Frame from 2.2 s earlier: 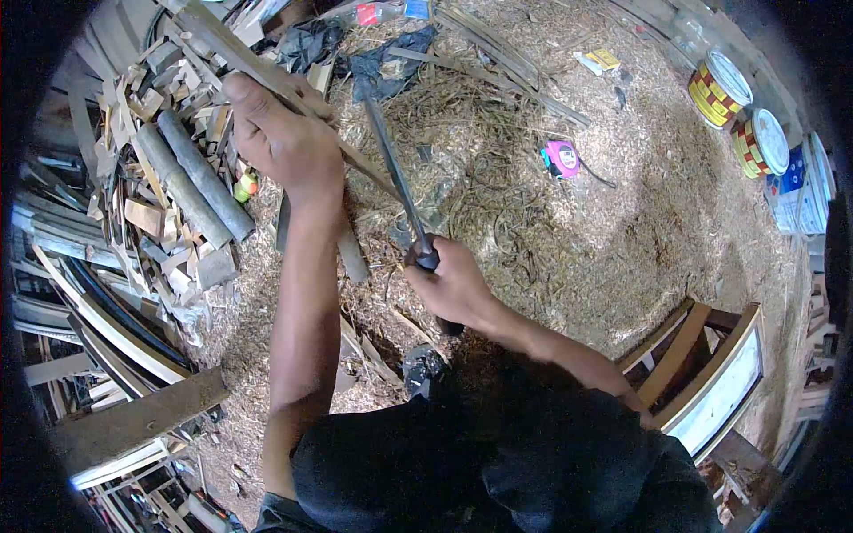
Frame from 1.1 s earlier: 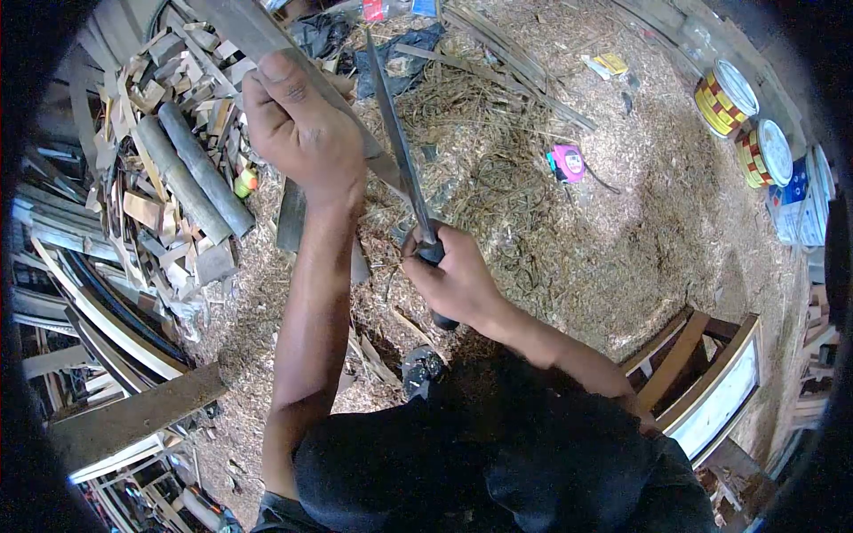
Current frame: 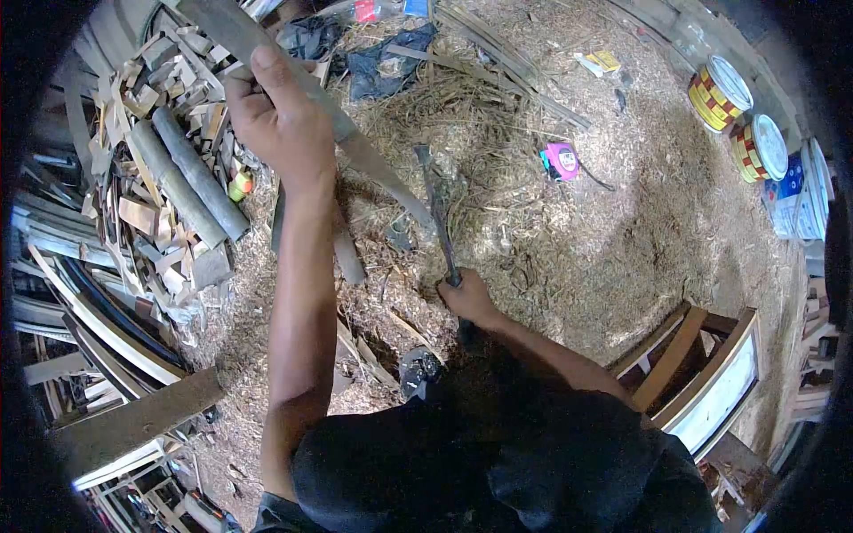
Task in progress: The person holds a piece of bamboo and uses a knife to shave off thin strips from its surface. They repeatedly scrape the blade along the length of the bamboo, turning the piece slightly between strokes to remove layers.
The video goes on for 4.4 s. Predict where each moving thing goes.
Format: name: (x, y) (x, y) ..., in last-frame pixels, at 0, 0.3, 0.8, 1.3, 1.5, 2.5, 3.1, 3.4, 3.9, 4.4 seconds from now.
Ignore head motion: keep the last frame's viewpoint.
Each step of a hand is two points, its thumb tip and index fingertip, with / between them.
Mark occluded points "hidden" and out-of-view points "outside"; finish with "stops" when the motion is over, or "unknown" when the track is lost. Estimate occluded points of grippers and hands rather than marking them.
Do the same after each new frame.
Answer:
flat bamboo strip: (352, 141) (351, 125) (347, 100) (381, 92) (422, 122) (382, 199) (298, 193) (233, 175) (298, 137) (320, 110)
long knife with black handle: (445, 244) (443, 243) (442, 236) (457, 194) (467, 151) (493, 156) (458, 206) (452, 216) (427, 192) (427, 190)
left hand: (261, 51)/(281, 64) (314, 72)/(311, 73) (397, 168)/(398, 155) (402, 195)/(411, 194) (413, 225)/(424, 232) (279, 306)/(274, 287) unknown
right hand: (440, 288)/(448, 292) (440, 285)/(449, 291) (440, 280)/(450, 287) (444, 235)/(445, 238) (439, 190)/(441, 189) (461, 158)/(465, 170) (441, 229)/(452, 235) (446, 243)/(454, 249) (414, 250)/(411, 250) (412, 238)/(412, 236)

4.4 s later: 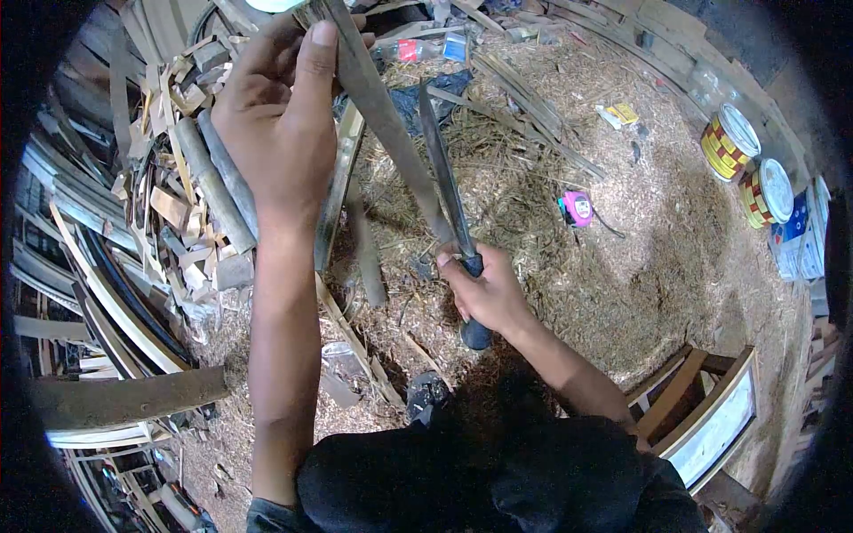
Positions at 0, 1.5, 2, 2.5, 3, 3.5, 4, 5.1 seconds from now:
flat bamboo strip: (397, 144) (393, 152) (399, 157) (390, 151) (393, 152) (394, 146) (409, 157) (391, 143)
long knife with black handle: (458, 221) (449, 232) (454, 234) (454, 250) (450, 244) (450, 232) (461, 246) (441, 210)
left hand: (324, 27)/(327, 12) (339, 62)/(331, 44) (335, 56)/(330, 42) (317, 53)/(306, 41) (318, 42)/(315, 37) (327, 44)/(323, 43) (344, 53)/(336, 46) (333, 36)/(315, 14)
right hand: (442, 261)/(441, 260) (440, 272)/(432, 263) (444, 274)/(436, 266) (446, 281)/(443, 279) (439, 276)/(434, 270) (441, 272)/(430, 259) (452, 284)/(443, 271) (427, 260)/(423, 254)

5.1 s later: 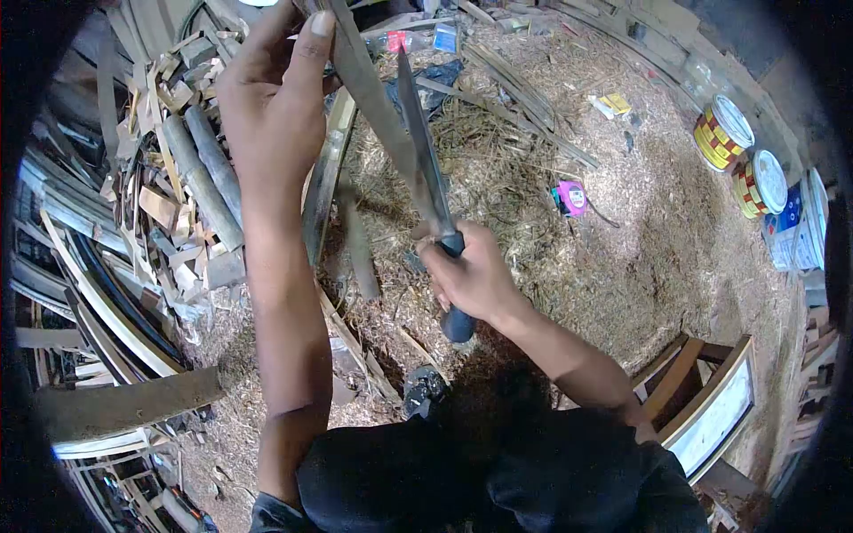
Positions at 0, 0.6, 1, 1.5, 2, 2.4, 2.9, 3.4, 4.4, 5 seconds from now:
long knife with black handle: (437, 200) (443, 232) (436, 223) (437, 225) (446, 253) (441, 238) (449, 259) (441, 243) (441, 217) (437, 205)
left hand: (327, 17)/outside (299, 26)/(278, 13) (332, 37)/(333, 19) (327, 38)/(330, 24) (339, 41)/(340, 24) (352, 37)/(342, 21) (326, 44)/(325, 27) (310, 47)/(319, 32) (331, 50)/(339, 39) (345, 47)/(360, 35)
right hand: (423, 252)/(419, 246) (431, 271)/(427, 267) (426, 271)/(420, 259) (434, 272)/(425, 268) (433, 288)/(431, 288) (429, 279)/(425, 275) (444, 291)/(442, 296) (432, 273)/(427, 265) (432, 263)/(427, 261) (430, 261)/(426, 257)

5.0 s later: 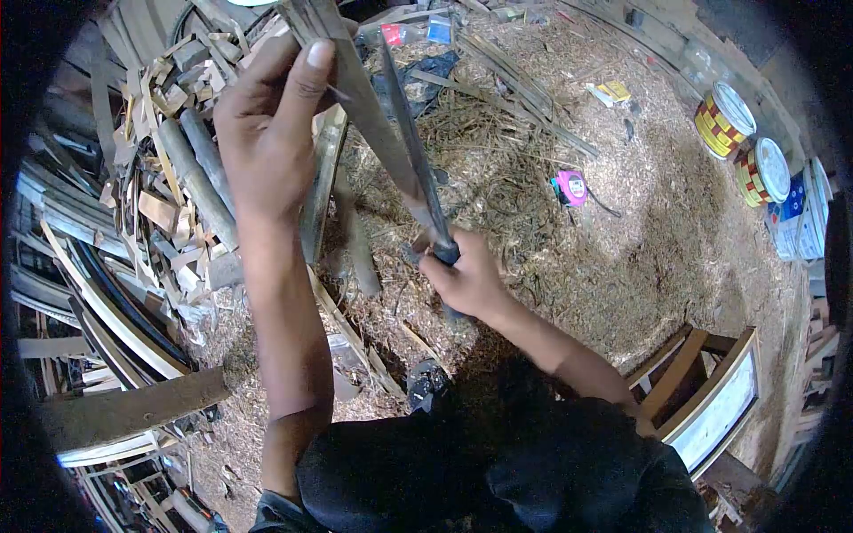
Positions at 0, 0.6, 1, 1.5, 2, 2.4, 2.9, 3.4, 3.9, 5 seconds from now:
flat bamboo strip: (377, 136) (370, 135) (359, 133) (370, 140) (353, 136) (356, 135) (348, 140) (348, 149) stops
long knife with black handle: (431, 200) (444, 232) (447, 244) (453, 255) (440, 243) (446, 253) (452, 260) (411, 211) (438, 246) (415, 221)
left hand: (320, 47)/(337, 34) (305, 53)/(322, 38) (289, 53)/(300, 37) (300, 51)/(312, 36) (282, 58)/(281, 43) (283, 49)/(285, 45) (272, 52)/(288, 32) (229, 74)/(305, 43) (229, 76)/(286, 70) (253, 64)/(282, 70)
right hand: (425, 257)/(421, 253) (440, 274)/(439, 276) (445, 279)/(449, 285) (448, 289)/(452, 299) (433, 273)/(433, 278) (438, 281)/(441, 287) (450, 290)/(457, 299) (406, 263)/(405, 262) (429, 280)/(437, 288) (409, 277)/(406, 271)

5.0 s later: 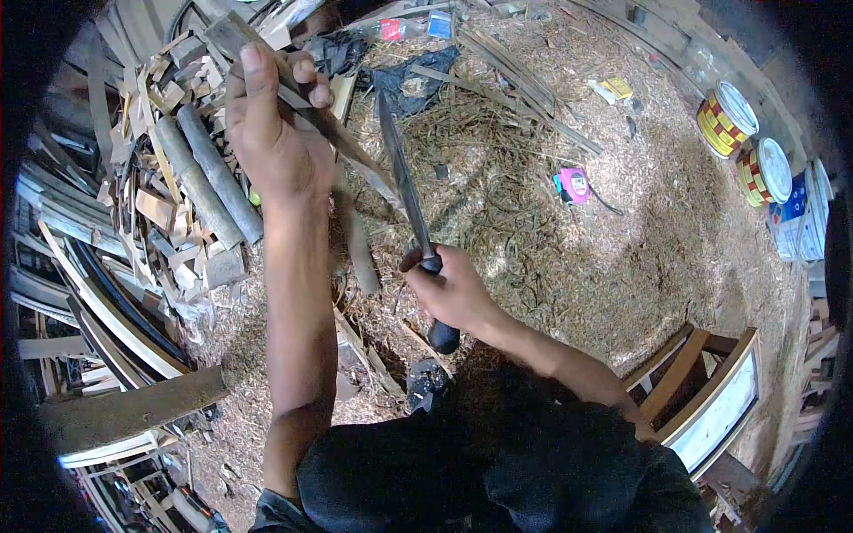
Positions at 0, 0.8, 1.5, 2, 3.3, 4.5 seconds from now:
flat bamboo strip: (344, 144) (368, 118) (362, 134) (366, 128) (365, 139) (372, 150)
long knife with black handle: (416, 220) (419, 156) (417, 194) (422, 201) (427, 213) (431, 218)
left hand: (245, 56)/(277, 62) (277, 35)/(286, 14) (257, 46)/(273, 27) (304, 47)/(292, 26) (298, 50)/(295, 29) (296, 61)/(294, 39)
right hand: (409, 277)/(406, 271) (404, 245)/(398, 237) (414, 258)/(407, 253) (420, 255)/(416, 249) (425, 266)/(428, 271) (433, 262)/(438, 270)

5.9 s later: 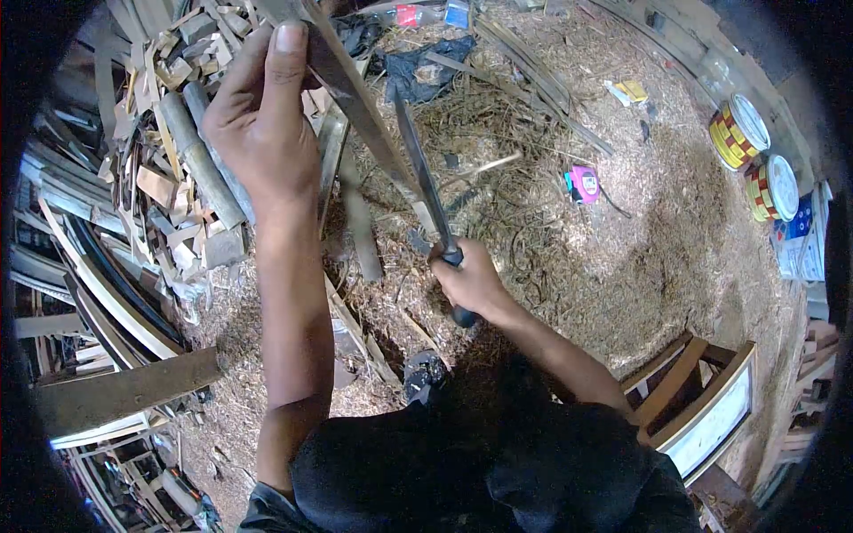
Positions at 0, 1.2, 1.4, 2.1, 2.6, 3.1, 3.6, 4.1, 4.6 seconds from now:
flat bamboo strip: (372, 133) (357, 151) (369, 153) (367, 160) (365, 147) (372, 149) (377, 151) (388, 153) (387, 156)
long knife with black handle: (437, 216) (448, 266) (424, 217) (433, 242) (447, 255) (411, 206) (419, 216) (433, 232) (432, 232)
left hand: (281, 37)/(289, 16) (227, 62)/(268, 62) (220, 66)/(288, 67) (194, 81)/(287, 83) (233, 42)/(295, 36) (220, 48)/(299, 68) (219, 57)/(313, 70) (234, 46)/(324, 80) (234, 42)/(317, 72)
right hand: (435, 268)/(436, 274) (442, 302)/(449, 302) (424, 271)/(425, 270) (427, 282)/(430, 288) (443, 298)/(449, 299) (423, 248)/(423, 275) (429, 250)/(427, 283) (442, 257)/(439, 283) (442, 253)/(442, 282)

